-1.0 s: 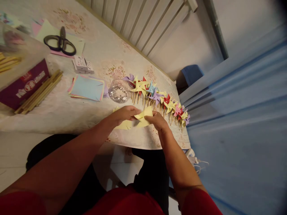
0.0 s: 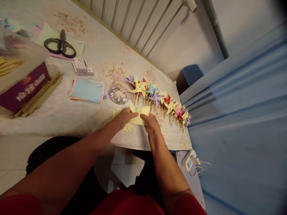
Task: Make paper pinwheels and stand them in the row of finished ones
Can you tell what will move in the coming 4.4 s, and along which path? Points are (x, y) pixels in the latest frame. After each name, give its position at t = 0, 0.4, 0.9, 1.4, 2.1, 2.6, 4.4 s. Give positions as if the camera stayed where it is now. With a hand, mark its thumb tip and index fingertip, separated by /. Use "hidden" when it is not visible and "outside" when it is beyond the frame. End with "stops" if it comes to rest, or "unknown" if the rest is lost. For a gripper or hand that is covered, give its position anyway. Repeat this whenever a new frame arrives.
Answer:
right hand: (140, 115)/(140, 113) (142, 118)/(142, 115) (144, 122)/(142, 118) (141, 122)/(140, 121) (140, 119)/(140, 122) (139, 119)/(140, 121) (137, 122)/(137, 123)

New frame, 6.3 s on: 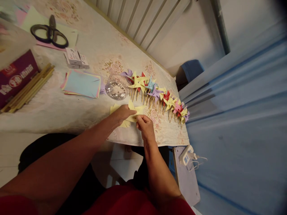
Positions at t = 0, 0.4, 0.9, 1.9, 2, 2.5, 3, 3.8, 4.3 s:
yellow paper pinwheel: (135, 112) (137, 113) (137, 114) (136, 111) (136, 111) (136, 112) (136, 112) (136, 112) (137, 118)
left hand: (138, 113)/(136, 111) (140, 112)/(139, 110) (138, 113)/(138, 111) (139, 114)/(138, 113) (138, 114)/(137, 112) (138, 113)/(137, 112) (138, 114)/(137, 112) (138, 115)/(137, 113) (137, 119)/(137, 119)
right hand: (137, 117)/(135, 119) (147, 119)/(145, 116) (142, 121)/(140, 119) (139, 115)/(139, 118) (139, 115)/(140, 118) (140, 117)/(140, 119) (139, 117)/(140, 120) (141, 114)/(141, 117) (140, 118)/(140, 118)

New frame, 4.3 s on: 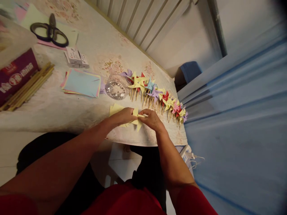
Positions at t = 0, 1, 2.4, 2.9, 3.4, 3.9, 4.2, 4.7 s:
yellow paper pinwheel: (137, 118) (140, 114) (137, 113) (137, 113) stops
left hand: (137, 119)/(137, 119) (141, 108)/(137, 111) (139, 112)/(139, 111) stops
right hand: (140, 117)/(139, 118) (143, 115)/(144, 116) (142, 116)/(144, 110) (142, 119)/(141, 117) stops

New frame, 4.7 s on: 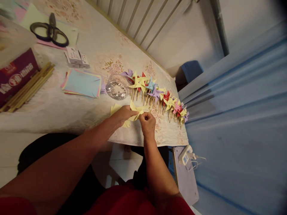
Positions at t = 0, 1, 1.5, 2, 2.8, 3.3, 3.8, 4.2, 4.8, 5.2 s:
yellow paper pinwheel: (137, 111) (137, 111) (138, 111) (136, 113) (125, 114) (124, 115) (124, 114) (130, 112) (135, 111) (135, 109)
right hand: (142, 116)/(142, 119) (141, 115)/(141, 118) (143, 113)/(144, 114) (138, 115)/(139, 118) (141, 90)/(141, 91) (116, 88)/(114, 90) (124, 81)/(121, 82) (146, 116)/(145, 117) (144, 128)/(141, 128) (143, 127)/(142, 129)

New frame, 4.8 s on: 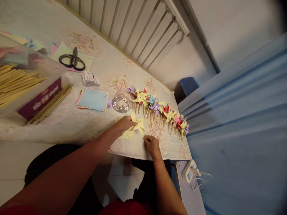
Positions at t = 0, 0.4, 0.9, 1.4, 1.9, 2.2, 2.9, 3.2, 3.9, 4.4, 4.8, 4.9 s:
small metal thumbtack: hidden hidden hidden hidden hidden hidden (149, 133) (140, 124) (139, 124) hidden hidden hidden
right hand: (146, 140)/(143, 140) (145, 139)/(144, 141) (146, 139)/(144, 140) (145, 139)/(144, 139) (145, 139)/(144, 138) (146, 138)/(144, 138) (150, 134)/(149, 136) (142, 125)/(140, 127) stops

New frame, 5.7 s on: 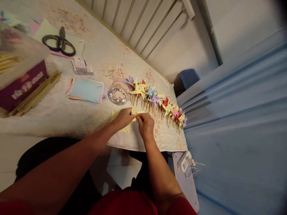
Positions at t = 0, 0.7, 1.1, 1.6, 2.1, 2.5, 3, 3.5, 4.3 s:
yellow paper pinwheel: (136, 113) (137, 114) (136, 114) (136, 115) (136, 117) (136, 117) (124, 120) (99, 120) (84, 125)
left hand: (135, 115)/(134, 116) (136, 116)/(136, 116) (135, 117)/(136, 114) (136, 118)/(137, 116) (138, 121)/(141, 117) (139, 120)/(140, 116) (127, 121)/(125, 117) (101, 123)/(99, 117) (89, 129)/(86, 120)
right hand: (138, 117)/(137, 119) (137, 116)/(138, 117) (137, 117)/(140, 120) (137, 118)/(138, 119) (138, 119)/(140, 121) (138, 119)/(138, 122) (147, 130)/(146, 129) (147, 134)/(143, 134) (146, 135)/(143, 135)

